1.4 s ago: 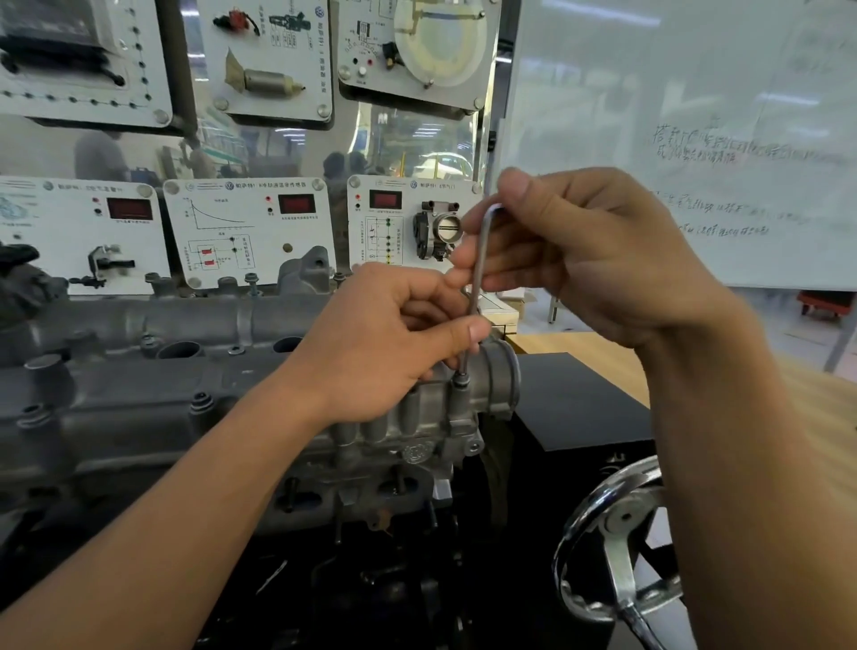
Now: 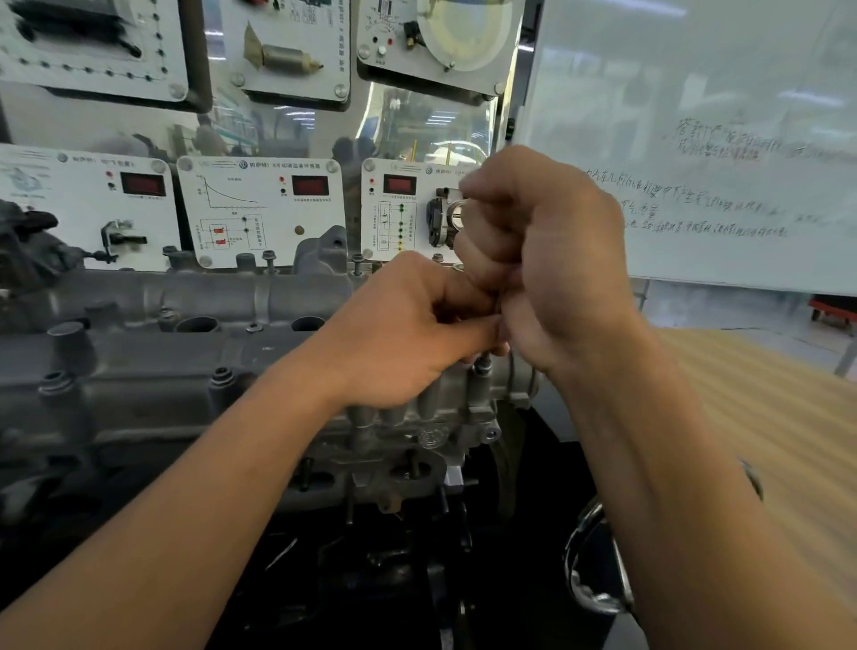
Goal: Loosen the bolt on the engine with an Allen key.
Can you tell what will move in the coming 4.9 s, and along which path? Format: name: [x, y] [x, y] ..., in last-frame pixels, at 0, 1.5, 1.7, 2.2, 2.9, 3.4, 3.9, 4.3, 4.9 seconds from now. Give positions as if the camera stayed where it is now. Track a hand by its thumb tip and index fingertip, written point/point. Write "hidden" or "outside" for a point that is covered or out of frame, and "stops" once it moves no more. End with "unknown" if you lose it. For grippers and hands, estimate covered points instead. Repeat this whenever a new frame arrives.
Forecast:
silver L-shaped Allen key: hidden [505, 284] [506, 288] [513, 278] [503, 256] [511, 260] [511, 259] [511, 258] [518, 252]
left hand: [507, 321]/[505, 346] [491, 313]/[514, 316] [494, 316]/[514, 311] [498, 321]/[509, 327] [497, 321]/[504, 320] [497, 323]/[511, 330] [500, 322]/[511, 324] [502, 320]/[512, 326] [508, 324]/[512, 346]
right hand: [460, 194]/[542, 226] [467, 137]/[482, 200] [486, 132]/[506, 208] [478, 121]/[516, 225] [545, 111]/[526, 200] [551, 102]/[514, 203] [509, 160]/[533, 218] [502, 147]/[543, 215] [503, 131]/[495, 205]

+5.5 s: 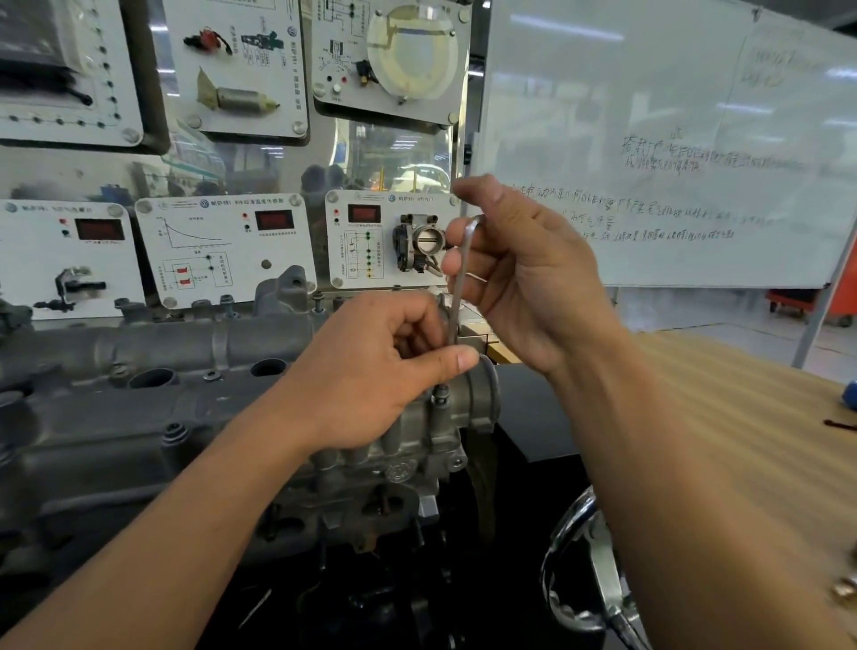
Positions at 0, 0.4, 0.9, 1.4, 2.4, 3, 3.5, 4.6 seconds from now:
left hand: [477, 354]/[442, 362] [461, 351]/[464, 370] [474, 353]/[450, 367] [454, 345]/[471, 351] [449, 344]/[464, 345] [450, 346]/[478, 337] [463, 355]/[445, 344] [451, 357]/[470, 349]
right hand: [468, 189]/[446, 196] [435, 242]/[442, 252] [424, 285]/[445, 297] [436, 270]/[451, 291] [425, 263]/[460, 296] [426, 261]/[466, 313] [424, 268]/[444, 286] [420, 253]/[453, 304]

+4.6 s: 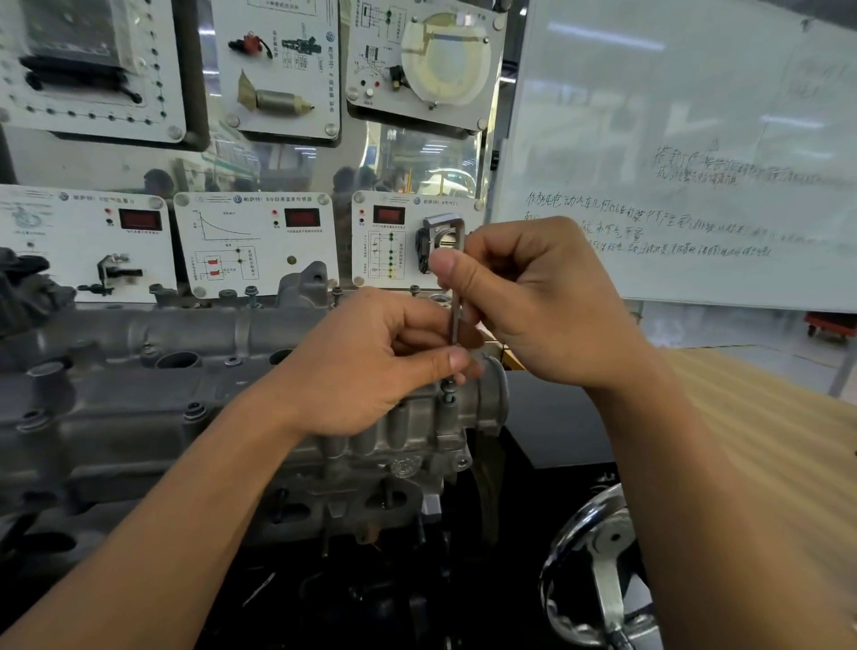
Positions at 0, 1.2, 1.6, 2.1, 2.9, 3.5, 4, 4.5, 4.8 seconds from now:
silver L-shaped Allen key: [455, 296] [482, 300] [470, 295] [464, 291] [462, 302] [464, 294] [460, 296] [467, 293] [472, 285]
left hand: [462, 357]/[481, 351] [478, 416]/[481, 372] [451, 338]/[496, 325] [457, 346]/[488, 330] [464, 336]/[485, 324] [480, 351]/[470, 339] [477, 348]/[465, 348] [464, 349]/[480, 347] [475, 357]/[472, 356]
right hand: [436, 253]/[466, 306] [479, 248]/[492, 294] [465, 244]/[478, 295] [454, 244]/[464, 295] [457, 266]/[472, 310] [448, 286]/[456, 302] [455, 280]/[461, 298] [457, 293]/[480, 336] [448, 286]/[462, 316]

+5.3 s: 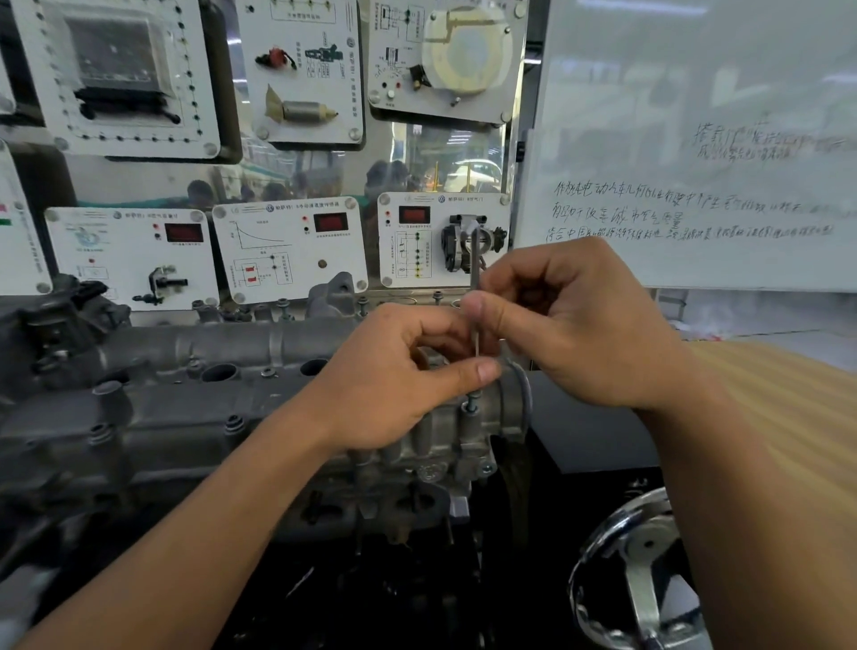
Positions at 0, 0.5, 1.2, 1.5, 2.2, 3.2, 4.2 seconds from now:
silver L-shaped Allen key: [475, 308] [477, 300] [483, 292] [516, 234] [370, 295] [351, 323] [347, 316]
left hand: [491, 364]/[494, 359] [501, 361]/[473, 347] [506, 400]/[494, 378] [495, 396]/[495, 376] [371, 356]/[397, 344] [369, 367]/[366, 367] [373, 373]/[353, 371]
right hand: [464, 301]/[482, 327] [456, 292]/[477, 310] [464, 275]/[501, 314] [504, 215]/[494, 260] [353, 287]/[368, 326] [317, 283]/[356, 326] [331, 259]/[314, 241]

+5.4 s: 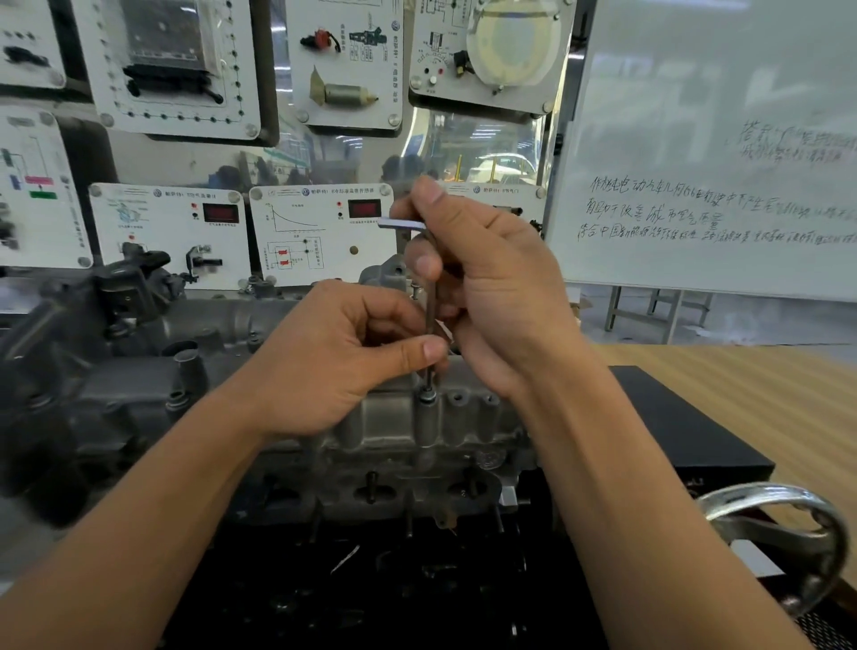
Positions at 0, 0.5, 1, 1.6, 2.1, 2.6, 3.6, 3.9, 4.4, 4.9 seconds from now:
left hand: [442, 346]/[444, 355] [455, 343]/[443, 342] [443, 335]/[458, 344] [445, 335]/[465, 353] [457, 340]/[456, 359] [457, 345]/[450, 364] [444, 343]/[451, 346] [446, 349]/[449, 354] [457, 358]/[462, 358] [453, 359]/[451, 354]
right hand: [415, 190]/[399, 225] [458, 212]/[424, 214] [402, 187]/[396, 241] [438, 195]/[410, 205] [432, 219]/[420, 246] [441, 194]/[413, 200] [446, 205]/[385, 218] [434, 195]/[412, 201] [408, 197]/[437, 255] [432, 181]/[399, 203]

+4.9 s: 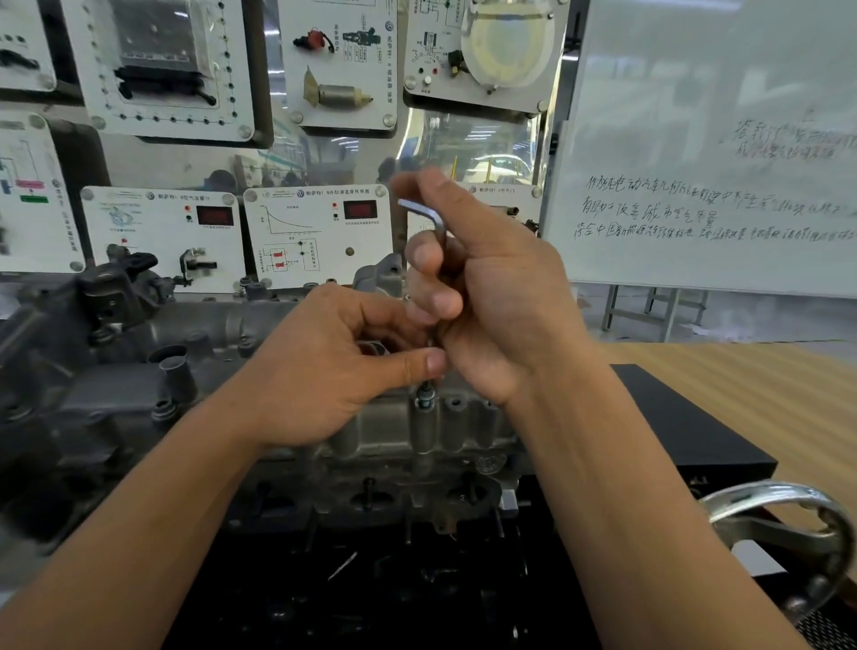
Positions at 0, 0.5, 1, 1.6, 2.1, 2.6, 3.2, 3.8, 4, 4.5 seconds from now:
silver L-shaped Allen key: [437, 281] [434, 294] [430, 278] [436, 288] [429, 282] [437, 289] [431, 304] [433, 282] [435, 282] [437, 295]
right hand: [426, 175]/[392, 197] [422, 184]/[443, 232] [424, 173]/[398, 192] [409, 200]/[459, 224] [411, 175]/[360, 195] [464, 175]/[413, 196] [415, 197]/[427, 249] [424, 190]/[402, 188] [437, 160]/[374, 198] [453, 201]/[406, 218]

